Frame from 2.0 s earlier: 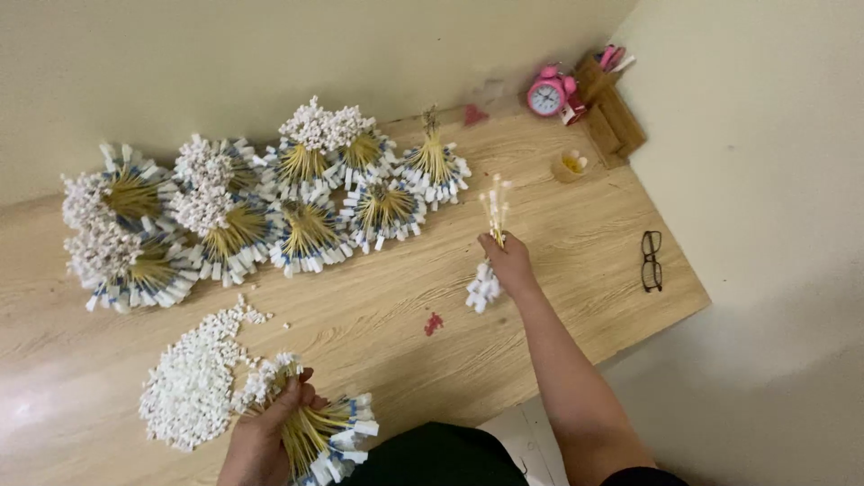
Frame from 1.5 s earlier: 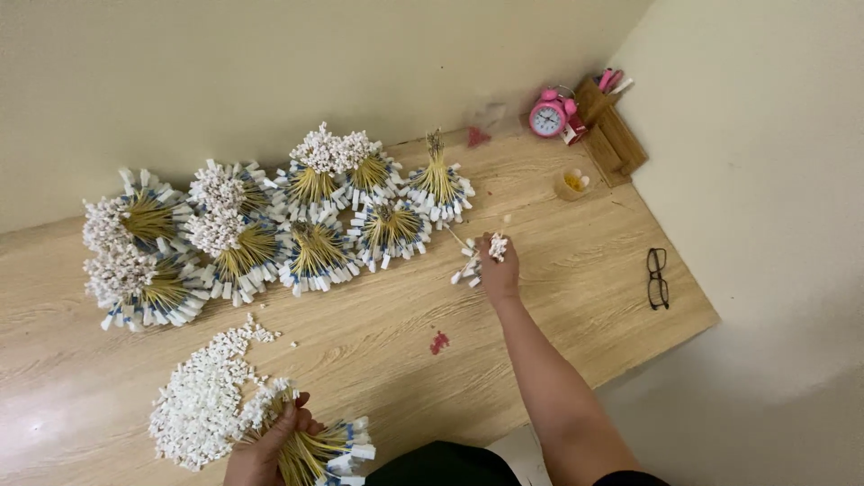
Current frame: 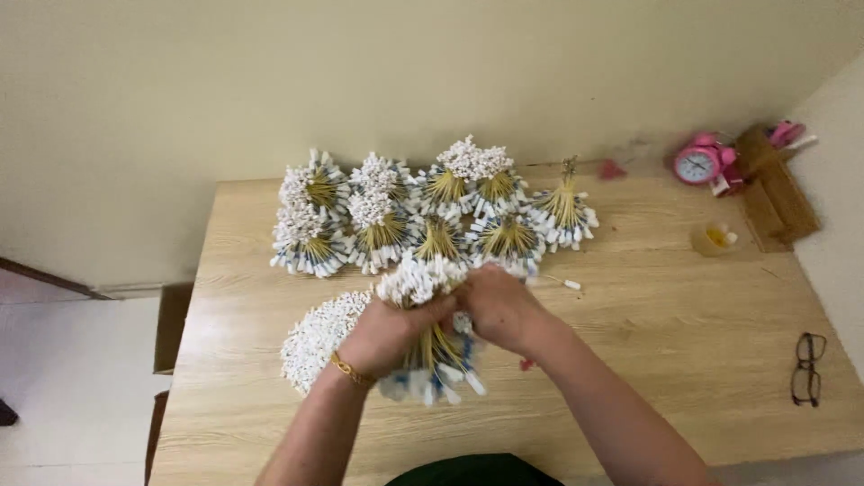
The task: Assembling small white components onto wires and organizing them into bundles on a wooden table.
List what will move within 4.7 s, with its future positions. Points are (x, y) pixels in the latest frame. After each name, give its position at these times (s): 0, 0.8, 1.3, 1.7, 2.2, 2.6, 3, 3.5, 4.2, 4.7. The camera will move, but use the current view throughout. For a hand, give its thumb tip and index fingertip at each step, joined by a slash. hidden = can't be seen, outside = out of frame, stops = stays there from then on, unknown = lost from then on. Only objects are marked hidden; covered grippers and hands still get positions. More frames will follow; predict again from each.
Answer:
large yellow wire bundle with white caps: (427, 328) (351, 351) (400, 307) (397, 353) (400, 347) (372, 354) (390, 361) (404, 364) (421, 387) (425, 399)
small bunch of capped yellow wires: (489, 294) (525, 234) (446, 298) (434, 319) hidden hidden hidden hidden hidden hidden
single yellow wire with white connector: (553, 281) (553, 281) (553, 281) (553, 281) (553, 281) (537, 266) (478, 265) (406, 329) hidden hidden
left hand: (468, 311)/(454, 296) (365, 317)/(376, 309) (421, 308)/(426, 310) (421, 347)/(423, 332) (408, 321)/(410, 322) (357, 321)/(372, 315) (385, 323)/(387, 329) (411, 320)/(423, 314) (430, 349)/(434, 342) (449, 368)/(446, 350)
right hand: (483, 314)/(457, 310) (572, 186)/(563, 184) (425, 291)/(421, 265) (410, 297)/(411, 299) (411, 331)/(420, 287) (522, 279)/(537, 267) (479, 275)/(496, 285) (423, 331)/(431, 340) (410, 347)/(406, 338) (417, 353)/(422, 344)

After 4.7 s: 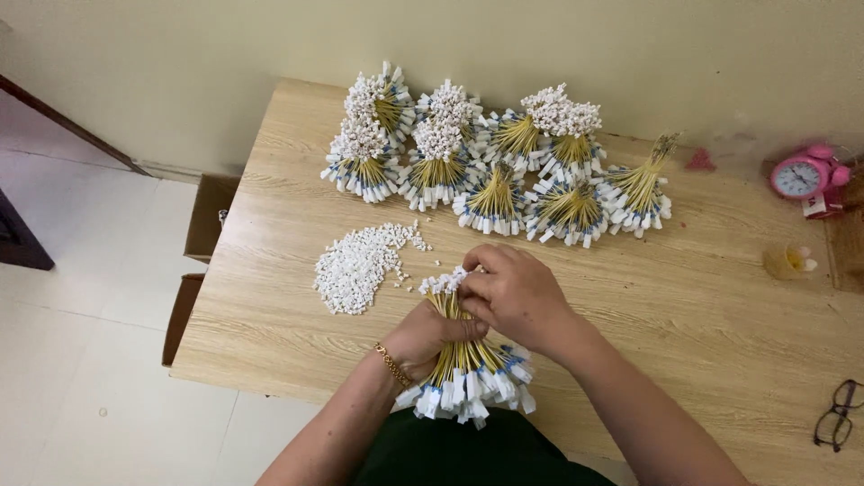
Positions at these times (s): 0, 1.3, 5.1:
left hand: (493, 325)/(491, 306) (496, 297)/(493, 295) unknown
right hand: (465, 302)/(472, 295) (479, 268)/(478, 248) (769, 263)/(775, 263)

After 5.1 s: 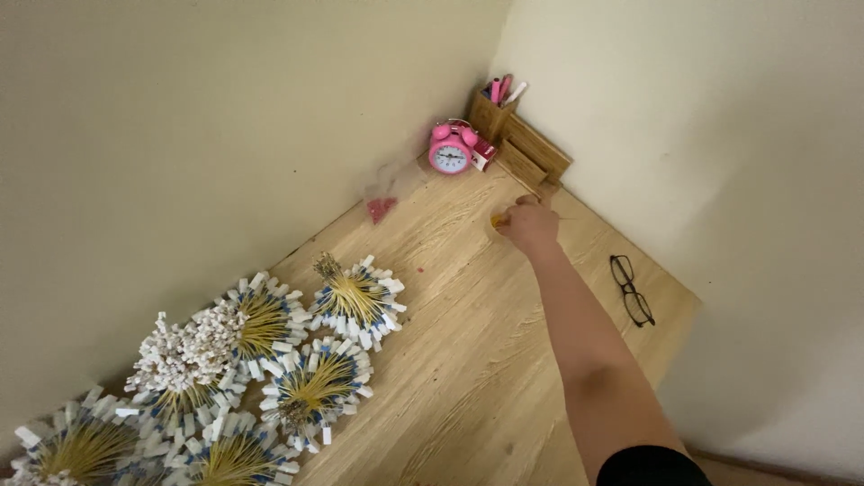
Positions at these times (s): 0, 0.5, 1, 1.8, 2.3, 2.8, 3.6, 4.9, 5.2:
yellow rubber band: hidden (513, 218) (406, 343) outside outside outside outside hidden outside
right hand: (502, 227)/(505, 220) (509, 211)/(515, 208) (415, 333)/(418, 329) outside outside outside outside outside outside

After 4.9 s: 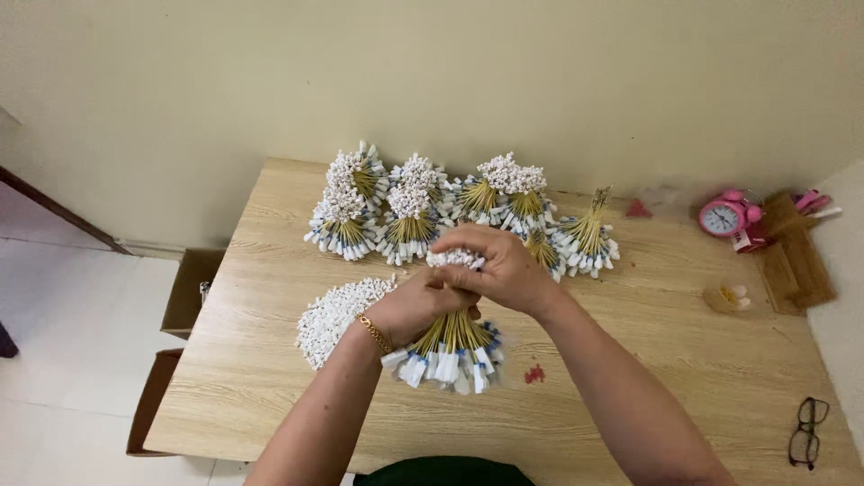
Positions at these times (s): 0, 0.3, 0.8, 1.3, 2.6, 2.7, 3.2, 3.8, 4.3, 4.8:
large yellow wire bundle with white caps: (452, 324) (453, 305) (469, 300) (435, 286) (461, 337) (460, 333) (365, 279) (290, 165) stops
yellow rubber band: hidden (455, 271) hidden hidden hidden (458, 321) hidden hidden hidden hidden
left hand: (479, 297)/(486, 298) (471, 301)/(449, 276) (470, 311)/(464, 256) (478, 298)/(474, 278) (467, 343)/(452, 320) (470, 353)/(449, 325) (356, 278)/(359, 271) (297, 154)/(290, 158) (270, 199)/(265, 187) (393, 403)/(399, 393)
right hand: (439, 269)/(431, 246) (452, 247)/(449, 232) (455, 273)/(457, 248) (429, 248)/(440, 209) (454, 334)/(461, 324) (454, 331)/(460, 324) (471, 306)/(476, 276) (515, 342)/(524, 315) (567, 323)/(579, 308) (612, 380)/(609, 378)

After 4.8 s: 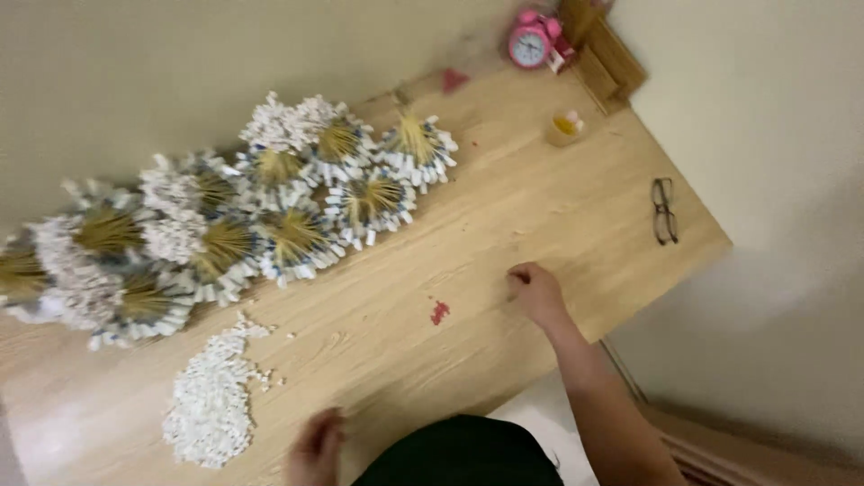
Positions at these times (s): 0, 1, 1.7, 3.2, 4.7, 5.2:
yellow wire bundle with bare metal tips: (414, 140) (406, 136) (352, 366) (331, 385) (330, 408) (335, 398)
yellow rubber band: hidden hidden (339, 348) (280, 376) (300, 379) (298, 385)
left hand: (333, 424)/(333, 410) (326, 380)/(325, 371) (383, 389)/(330, 319) (314, 376)/(314, 408) (329, 387)/(330, 379) (328, 372)/(331, 364)
right hand: (510, 275)/(508, 271) (395, 130)/(412, 115) (348, 365)/(344, 353) (490, 183)/(498, 170) (313, 367)/(321, 370) (307, 379)/(309, 372)

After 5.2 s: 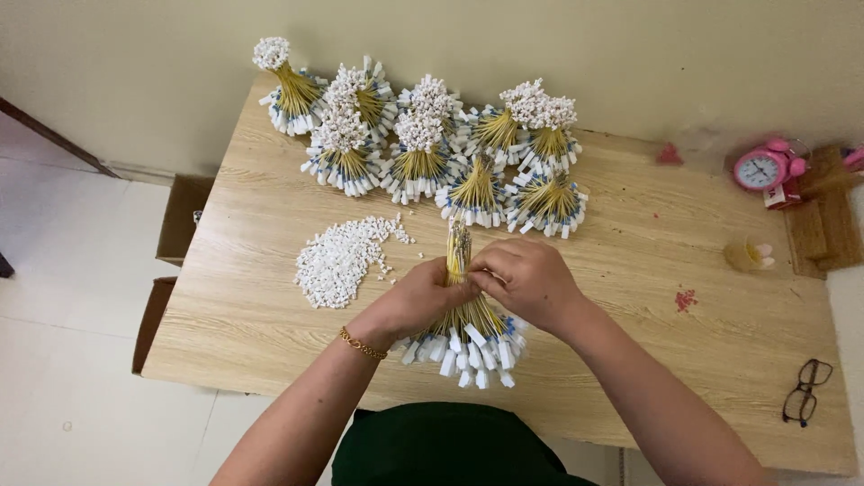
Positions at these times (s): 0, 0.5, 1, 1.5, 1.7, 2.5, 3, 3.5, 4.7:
yellow wire bundle with bare metal tips: (462, 311) (462, 315) (448, 277) (440, 288) (441, 291) (421, 308) (450, 318) (469, 325) (495, 273)
yellow rubber band: (462, 275) (468, 277) (455, 252) (445, 254) (445, 262) (611, 262) hidden hidden hidden
left hand: (478, 286)/(473, 286) (483, 299)/(478, 296) (466, 280)/(449, 264) (455, 274)/(452, 268) (464, 276)/(464, 265) (418, 281)/(424, 291) unknown
right hand: (471, 275)/(476, 272) (481, 280)/(488, 282) (482, 280)/(469, 275) (503, 234)/(501, 259) (458, 261)/(455, 268) (610, 257)/(610, 262) (771, 249)/(767, 255) (781, 231)/(787, 234) (486, 322)/(526, 294)

